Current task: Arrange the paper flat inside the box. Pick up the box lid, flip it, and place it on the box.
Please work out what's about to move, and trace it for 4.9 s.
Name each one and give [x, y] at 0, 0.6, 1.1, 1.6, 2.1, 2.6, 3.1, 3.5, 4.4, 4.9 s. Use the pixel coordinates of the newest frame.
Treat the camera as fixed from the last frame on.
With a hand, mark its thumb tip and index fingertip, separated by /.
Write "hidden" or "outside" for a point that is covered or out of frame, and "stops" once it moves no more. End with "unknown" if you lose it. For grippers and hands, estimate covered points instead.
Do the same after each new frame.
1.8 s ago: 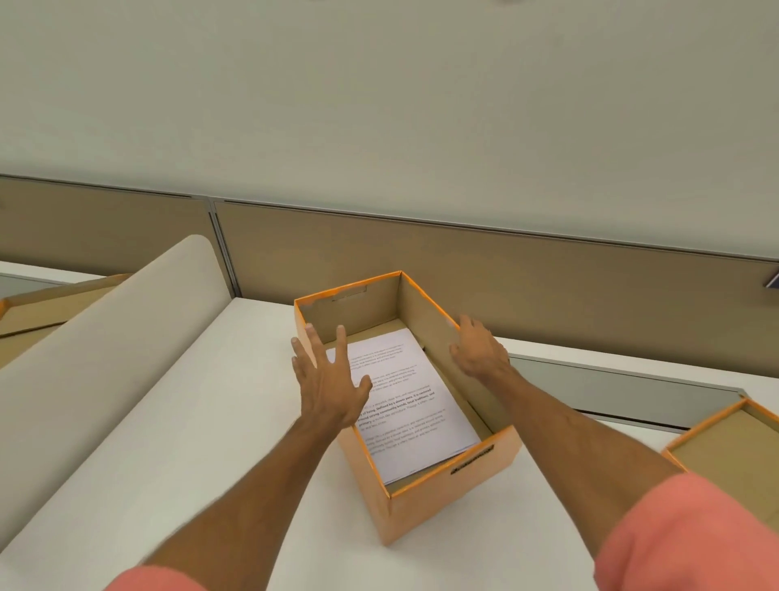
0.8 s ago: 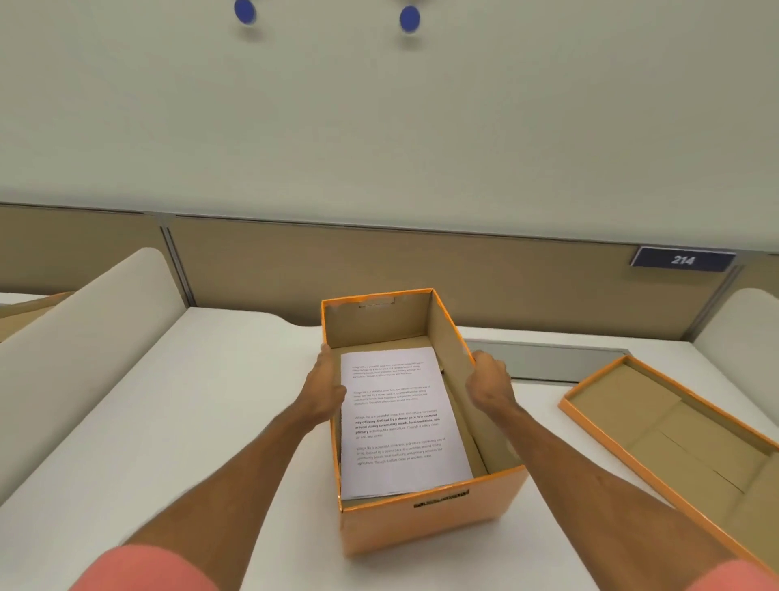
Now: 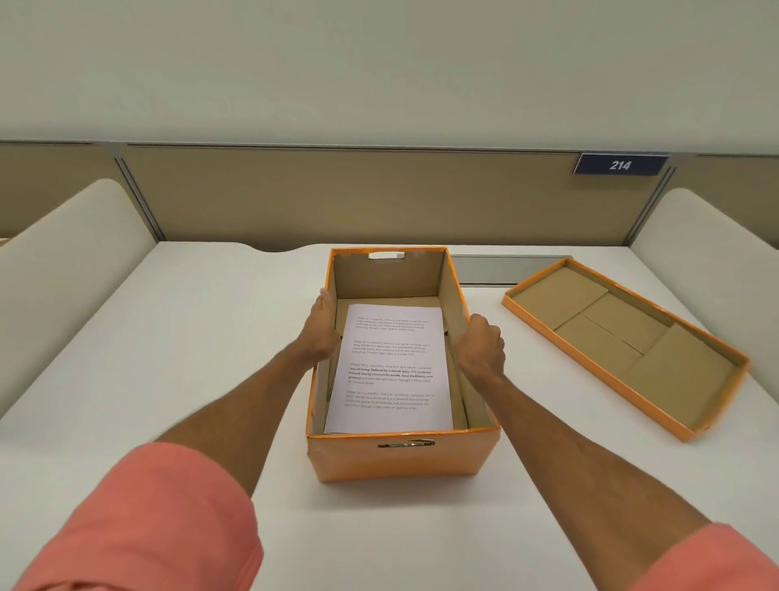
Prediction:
orange box lid: [623, 341] [623, 341] [623, 341] [623, 341] [623, 341] [585, 373] [568, 311] [496, 282] [457, 231] [457, 183]
left hand: [341, 333]/[327, 287] [388, 286]/[367, 255] [511, 289]/[493, 255] [589, 336]/[551, 309] [581, 348]/[538, 331] [563, 341]/[532, 317] [527, 260]/[518, 233] [432, 220]/[421, 197] [384, 118]/[404, 136] [372, 176]/[365, 201]
right hand: [466, 337]/[469, 333] [447, 291]/[466, 273] [534, 289]/[558, 265] [631, 310]/[647, 288] [646, 315]/[642, 303] [658, 326]/[650, 315] [665, 284]/[656, 276] [582, 259]/[570, 259] [427, 156]/[420, 170] [482, 22]/[466, 48]

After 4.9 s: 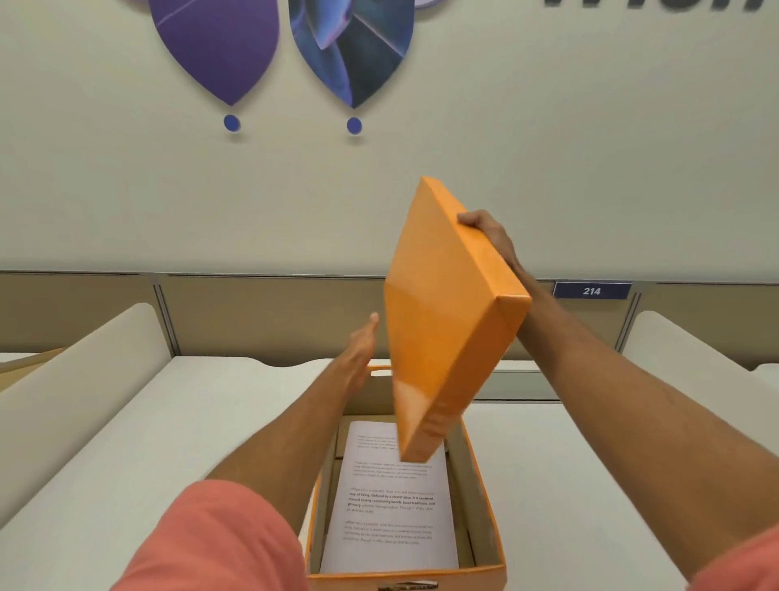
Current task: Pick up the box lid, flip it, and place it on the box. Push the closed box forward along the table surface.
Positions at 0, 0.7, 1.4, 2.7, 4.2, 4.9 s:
orange cardboard box: [405, 494] [405, 494] [405, 494] [405, 494] outside outside
orange box lid: [448, 314] [395, 397] [400, 444] [401, 468] stops
left hand: [376, 313]/[369, 330] [328, 367]/[319, 371] [341, 408]/[328, 413] [344, 439]/[323, 426] [371, 444]/[344, 411] [366, 447]/[332, 417]
right hand: [455, 219]/[446, 230] [449, 349]/[442, 357] [459, 408]/[459, 405] [464, 438]/[467, 434] [421, 435]/[436, 407] [416, 439]/[441, 409]

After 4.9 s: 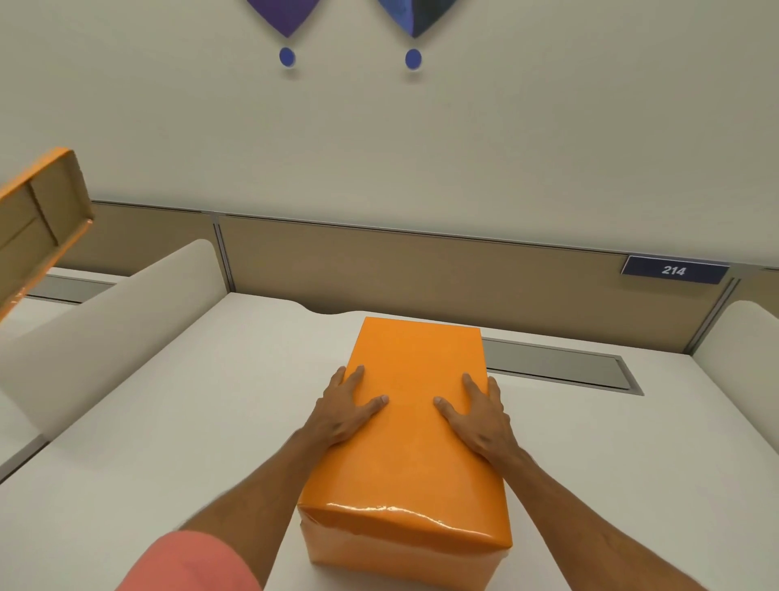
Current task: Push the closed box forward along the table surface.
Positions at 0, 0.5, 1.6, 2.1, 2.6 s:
orange cardboard box: [399, 561] [317, 506] [185, 413] [187, 396] [190, 394]
orange box lid: [411, 426] [329, 383] [207, 331] [212, 316] [213, 313]
left hand: [383, 397]/[356, 364] [302, 357]/[279, 330] [187, 303]/[186, 287] [194, 295]/[193, 276] [197, 294]/[195, 277]
right hand: [436, 398]/[467, 373] [351, 355]/[387, 334] [222, 304]/[265, 295] [225, 294]/[263, 286] [226, 293]/[264, 283]

